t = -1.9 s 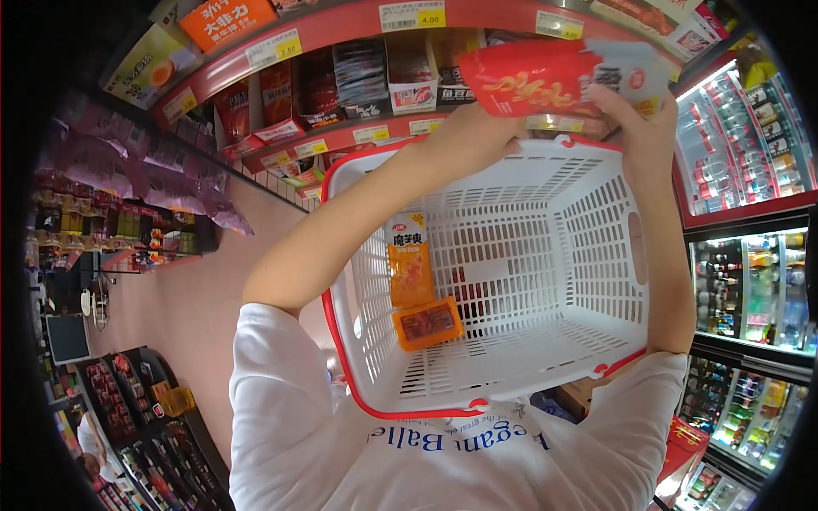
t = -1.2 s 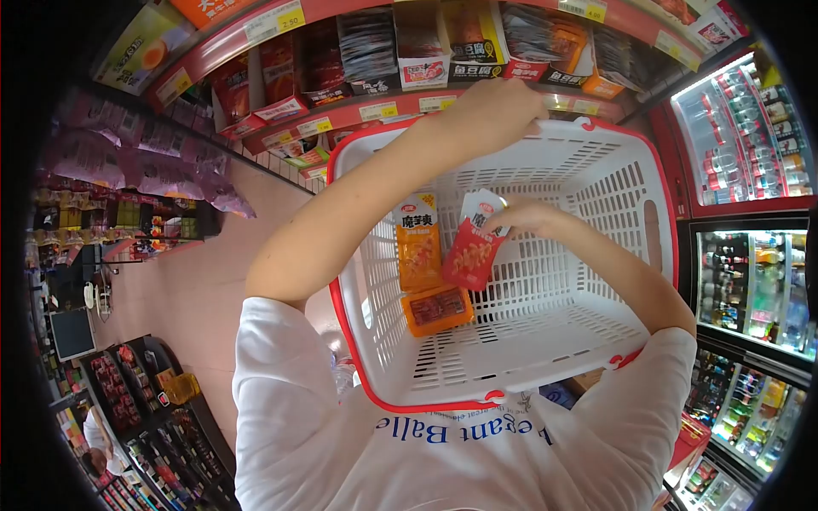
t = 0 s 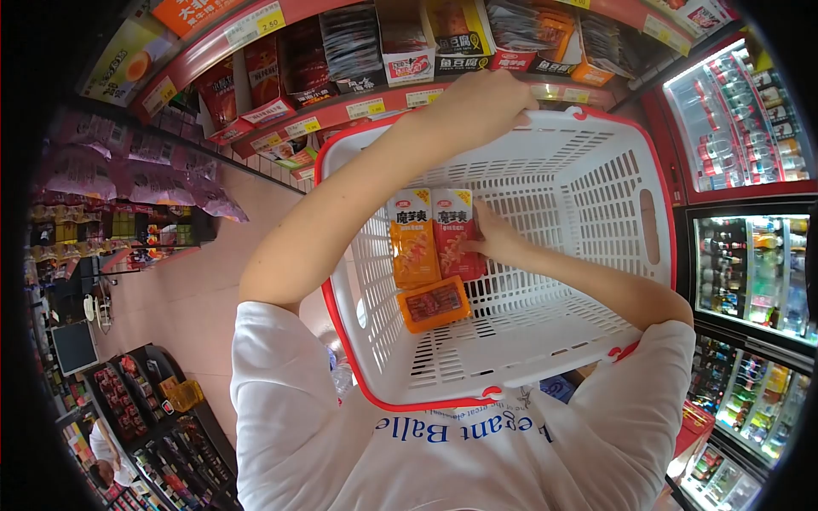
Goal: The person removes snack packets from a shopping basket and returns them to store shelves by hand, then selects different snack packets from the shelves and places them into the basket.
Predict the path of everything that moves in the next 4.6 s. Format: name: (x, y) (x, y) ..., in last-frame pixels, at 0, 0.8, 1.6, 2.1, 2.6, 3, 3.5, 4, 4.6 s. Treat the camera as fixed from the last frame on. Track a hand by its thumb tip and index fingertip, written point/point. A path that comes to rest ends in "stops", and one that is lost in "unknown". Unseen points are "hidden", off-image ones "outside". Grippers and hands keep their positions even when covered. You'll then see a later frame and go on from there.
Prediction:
yellow fish tofu packets: (458, 19) (458, 19) hidden hidden (448, 29) (452, 31) (448, 30) (473, 26) (462, 91)
left hand: (523, 124)/(529, 110) (529, 114)/(525, 115) (455, 151)/(471, 96) (375, 139)/(386, 108) (375, 138)/(388, 105) (373, 138)/(387, 105) (375, 142)/(388, 106) (384, 138)/(389, 102) (382, 137)/(398, 122)
right hand: (459, 247)/(469, 206) (479, 121)/(469, 137) (465, 51)/(455, 29) (470, 57)/(458, 28) (458, 31)/(438, 4) (463, 49)/(452, 23) (465, 34)/(453, 17) (507, 32)/(510, 14) (509, 141)/(507, 112)

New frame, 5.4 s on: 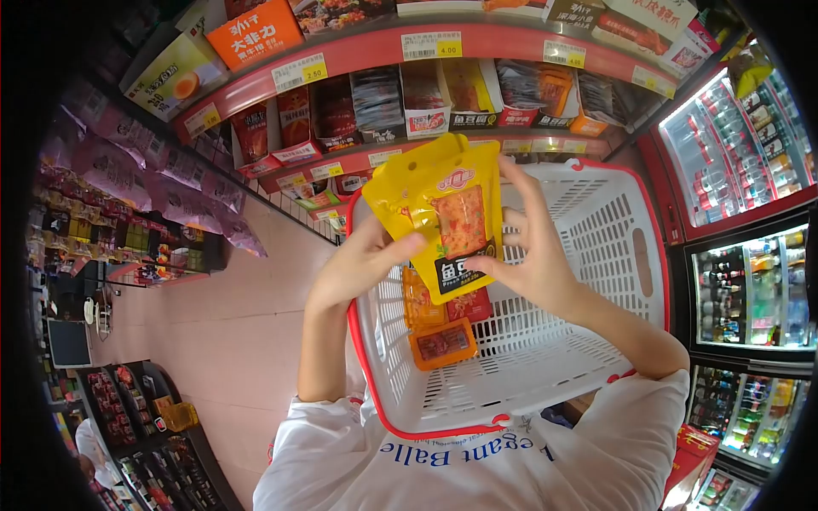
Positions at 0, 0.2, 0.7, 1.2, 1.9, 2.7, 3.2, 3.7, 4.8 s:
yellow fish tofu packets: (445, 217) (456, 239) (460, 249) (491, 250) (507, 267) stops
left hand: (402, 218)/(423, 198) (442, 246)/(444, 219) (451, 239)/(434, 220) (457, 263)/(430, 231) (462, 272)/(449, 237) (462, 270)/(464, 231) outside (182, 498)/(212, 470) (424, 187)/(416, 160)
right hand: (470, 260)/(491, 169) (468, 259)/(474, 189) (473, 245)/(469, 201) (497, 246)/(485, 210) (507, 264)/(503, 253) (496, 237)/(496, 225) (435, 98)/(432, 88) (427, 105)/(425, 96) (422, 91)/(426, 70)

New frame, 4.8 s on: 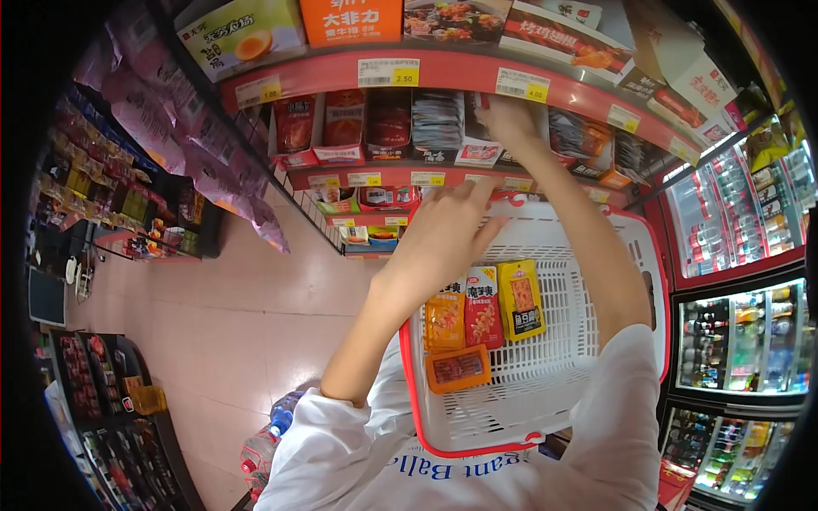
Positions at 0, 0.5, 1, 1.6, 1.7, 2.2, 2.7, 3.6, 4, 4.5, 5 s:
red and white snack packets: (482, 112) (526, 138) (522, 235) (526, 241) (528, 243) (528, 247) (533, 233) (568, 296) (555, 293) stops
left hand: (495, 220)/(489, 191) (484, 209)/(476, 177) (493, 222)/(487, 184) (507, 258)/(490, 212) (509, 265)/(493, 210) (506, 270)/(491, 229) (498, 245)/(491, 234) (498, 271)/(496, 245) (495, 271)/(494, 245) stops
right hand: (478, 119)/(484, 99) (556, 150)/(545, 137) (553, 250)/(543, 209) (554, 240)/(560, 197) (558, 238)/(563, 191) (560, 233)/(559, 194) (571, 226)/(566, 199) (577, 296)/(568, 276) (563, 291)/(559, 279) (558, 290)/(566, 282) (557, 290)/(568, 285)

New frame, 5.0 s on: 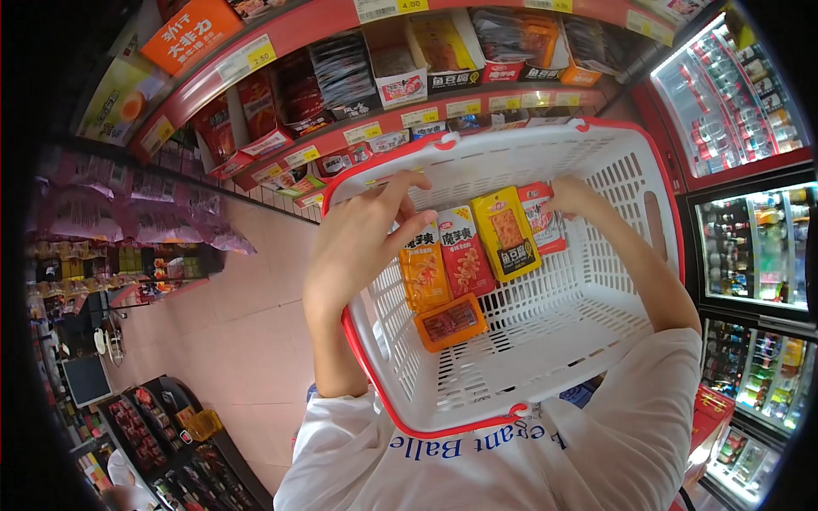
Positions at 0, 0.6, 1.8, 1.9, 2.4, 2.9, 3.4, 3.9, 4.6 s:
white and black seaweed packets: hidden (324, 69) (336, 68) (339, 69) (334, 84) (541, 184) (495, 286) (525, 302) (525, 302)
left hand: (426, 216)/(421, 186) (423, 202)/(414, 178) (417, 202)/(406, 177) (412, 199)/(401, 174) (339, 138)/(269, 83) (488, 201)/(473, 158) (485, 291)/(470, 259) (514, 307)/(501, 287) (512, 310)/(514, 284)
right hand: (545, 214)/(558, 205) (484, 170)/(488, 164) (336, 38)/(332, 18) (343, 37)/(338, 18) (396, 95)/(368, 68) (554, 201)/(557, 143) (524, 282)/(510, 240) (542, 299)/(530, 273) (540, 298)/(544, 265)

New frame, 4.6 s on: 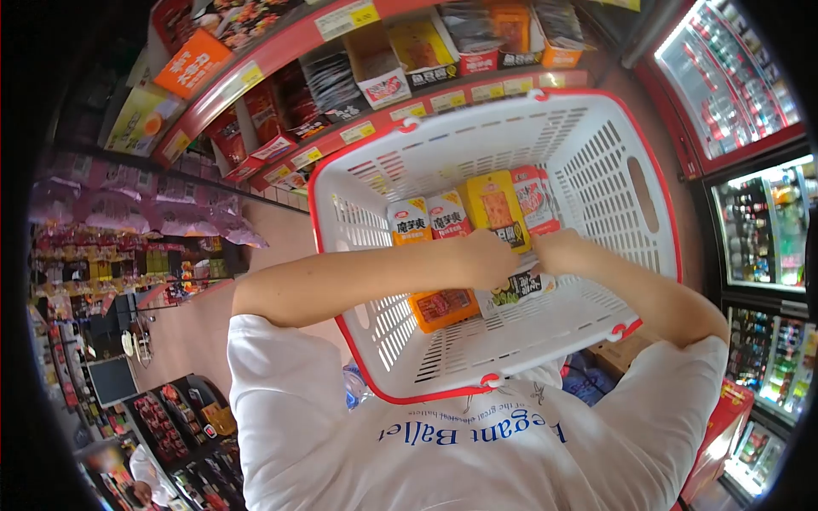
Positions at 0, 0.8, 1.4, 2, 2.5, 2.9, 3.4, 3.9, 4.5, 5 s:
dark red fish snack packets: (299, 105) (299, 105) (299, 105) (298, 106) (297, 107) (291, 107) (274, 124) (291, 98) (311, 96) (345, 95)
left hand: (499, 288)/(503, 264) (376, 177)/(351, 137) (366, 182)/(338, 138) (360, 177)/(332, 142) (363, 175)/(338, 139) (348, 169)/(327, 129) (286, 143)/(232, 132) (291, 114)/(274, 97) (301, 127)/(285, 104) (291, 112)/(289, 105)
right hand: (535, 279)/(539, 246) (357, 128)/(355, 119) (309, 110)/(298, 94) (312, 113)/(312, 106) (305, 89)/(299, 88) (298, 89)/(286, 83) (287, 106)/(274, 100) (298, 76)/(305, 71) (323, 70)/(332, 66) (383, 62)/(377, 56)

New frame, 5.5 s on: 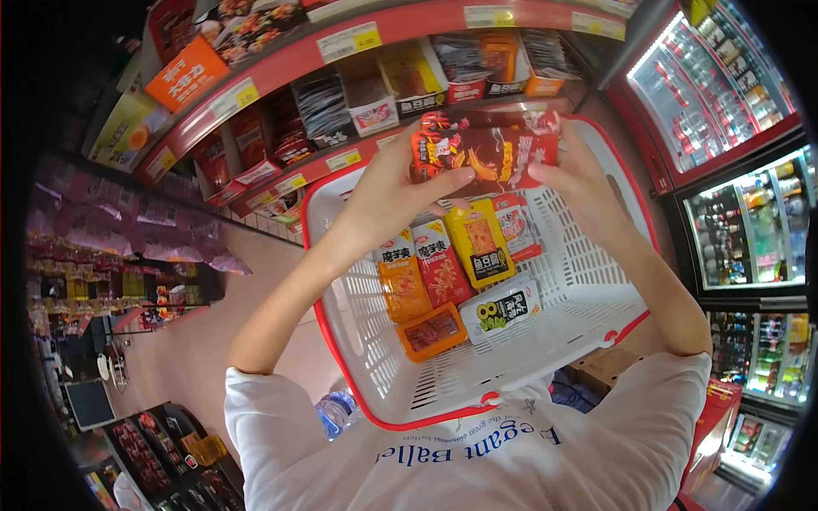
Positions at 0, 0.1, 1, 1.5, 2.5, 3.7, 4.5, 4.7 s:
dark red fish snack packets: (486, 153) (513, 167) (547, 273) (551, 272) (545, 269) stops
left hand: (472, 178)/(456, 139) (498, 181)/(487, 146) (479, 267)/(480, 236) (470, 267)/(470, 233) (233, 136)/(224, 110) (252, 93)/(241, 79) (247, 100)/(232, 83) (237, 106)/(224, 87)
right hand: (539, 155)/(530, 117) (555, 179)/(549, 120) (545, 282)/(533, 265) (553, 276)/(552, 237) (436, 170)/(431, 156) (493, 38)/(487, 55) (500, 40)/(493, 55) (503, 42)/(494, 53)

